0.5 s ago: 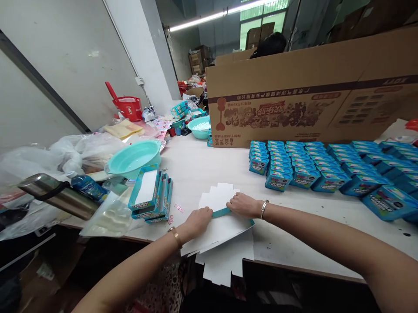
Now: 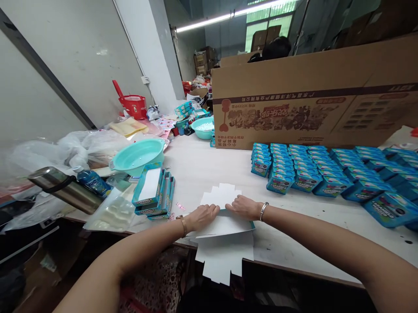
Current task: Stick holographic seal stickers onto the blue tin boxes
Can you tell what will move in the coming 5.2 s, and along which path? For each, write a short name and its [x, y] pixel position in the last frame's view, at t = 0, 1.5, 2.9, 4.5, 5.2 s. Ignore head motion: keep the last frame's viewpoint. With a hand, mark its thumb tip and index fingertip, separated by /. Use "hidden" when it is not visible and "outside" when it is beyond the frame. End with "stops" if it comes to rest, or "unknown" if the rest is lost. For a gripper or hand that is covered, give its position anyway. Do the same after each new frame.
teal and white cardboard display box: [223, 226] [235, 223] [237, 241] [226, 233] [223, 232]
left hand: [210, 213]/[215, 214] [227, 197]/[230, 186] [231, 190]/[232, 190] [224, 218]/[230, 212] [216, 224]/[216, 219]
right hand: [235, 209]/[231, 210] [252, 206]/[250, 194] [239, 210]/[237, 208] unknown

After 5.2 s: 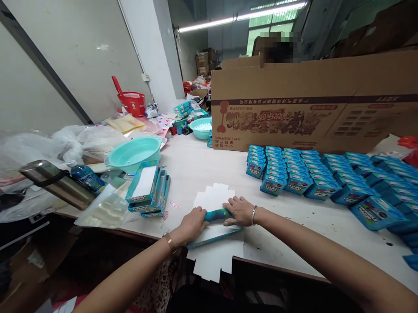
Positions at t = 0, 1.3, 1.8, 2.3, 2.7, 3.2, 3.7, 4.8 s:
teal and white cardboard display box: [214, 229] [140, 171] [173, 182] stops
teal and white cardboard display box: [216, 257] [216, 257] [216, 257] [216, 257] [216, 257] [216, 257] [228, 238] [228, 235]
left hand: [208, 222]/[209, 217] [122, 182]/[128, 180] [200, 209]/[191, 193] [204, 205]/[195, 194] [208, 209]/[198, 195] [210, 207]/[199, 196] [203, 193]/[209, 186] [195, 201]/[203, 197]
right hand: [225, 219]/[225, 208] [227, 209]/[239, 199] [228, 211]/[235, 198] [236, 195]/[235, 184] [235, 205]/[238, 200] [233, 207]/[241, 196] [243, 204]/[240, 191] [250, 204]/[247, 201]

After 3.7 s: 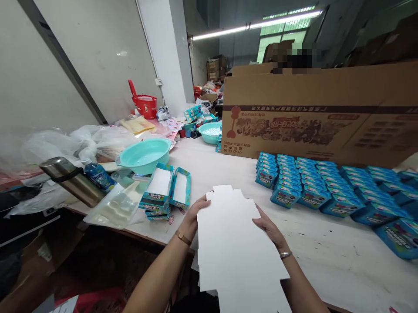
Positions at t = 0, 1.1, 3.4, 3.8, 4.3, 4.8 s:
teal and white cardboard display box: [236, 252] [233, 250] [220, 249] [228, 235] [228, 235] [245, 219]
left hand: [212, 201]/[217, 194] [203, 209]/[211, 205] [219, 226]/[224, 223] [228, 224]/[234, 212] [214, 220]/[219, 222] [219, 201]/[211, 189]
right hand: [253, 216]/[249, 201] [261, 216]/[257, 213] [234, 217]/[235, 209] [241, 219]/[242, 216] [242, 220]/[238, 219] [259, 239]/[254, 213]

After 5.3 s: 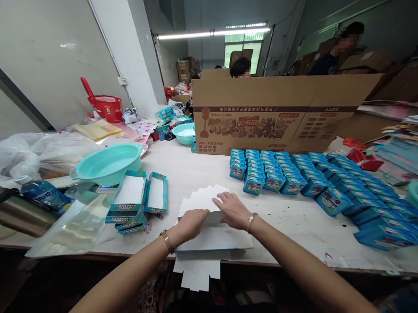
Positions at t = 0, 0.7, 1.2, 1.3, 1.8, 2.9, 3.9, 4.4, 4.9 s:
teal and white cardboard display box: [214, 233] [207, 235] [205, 231] [208, 235] [216, 234] [223, 248] [224, 248] [217, 253] [141, 177]
left hand: [193, 221]/[207, 215] [187, 226]/[190, 224] [187, 231]/[192, 227] [198, 237]/[198, 225] [205, 207]/[208, 198] [209, 204]/[208, 195] [209, 211]/[214, 211] [208, 213]/[212, 207] [157, 164]/[160, 159]
right hand: [222, 219]/[216, 206] [212, 223]/[211, 218] [217, 209]/[216, 201] [229, 203]/[229, 195] [229, 209]/[225, 198] [221, 203]/[216, 205] [221, 212]/[219, 213] [218, 209]/[216, 211] [215, 211]/[228, 201]

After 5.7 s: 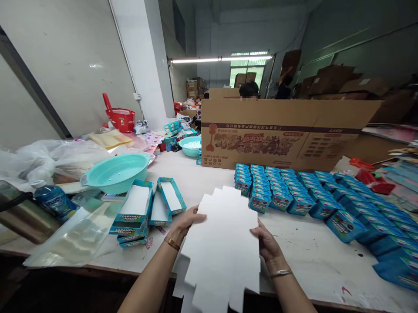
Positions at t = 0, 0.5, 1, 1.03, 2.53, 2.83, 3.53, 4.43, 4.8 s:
teal and white cardboard display box: [223, 248] [227, 261] [227, 266] [227, 266] [224, 277] [212, 260] [213, 245] [213, 256] [208, 252]
left hand: [208, 219]/[211, 209] [204, 224]/[207, 208] [198, 215]/[207, 208] [198, 216]/[207, 209] [212, 212]/[214, 208] [212, 234]/[214, 231] [197, 233]/[203, 235] [205, 237]/[212, 237] [202, 239]/[203, 228]
right hand: [249, 230]/[242, 213] [251, 227]/[234, 220] [253, 219]/[234, 211] [251, 219]/[234, 212] unknown

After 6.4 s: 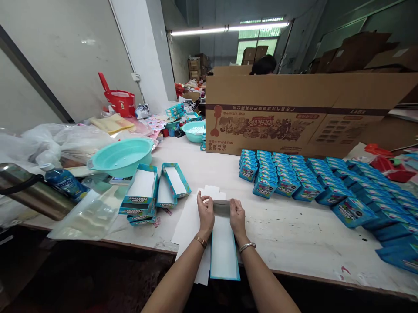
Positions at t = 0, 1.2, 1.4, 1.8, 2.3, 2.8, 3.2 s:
teal and white cardboard display box: [224, 243] [225, 249] [214, 234] [214, 230] [178, 176] [190, 174] [190, 174]
teal and white cardboard display box: [189, 224] [189, 224] [189, 224] [189, 224] [189, 224] [189, 224] [242, 239]
left hand: [210, 197]/[204, 190] [217, 216]/[223, 209] [214, 216]/[219, 207] [217, 209]/[221, 207] [179, 163]/[176, 158] [204, 220]/[193, 206] [217, 200]/[216, 193]

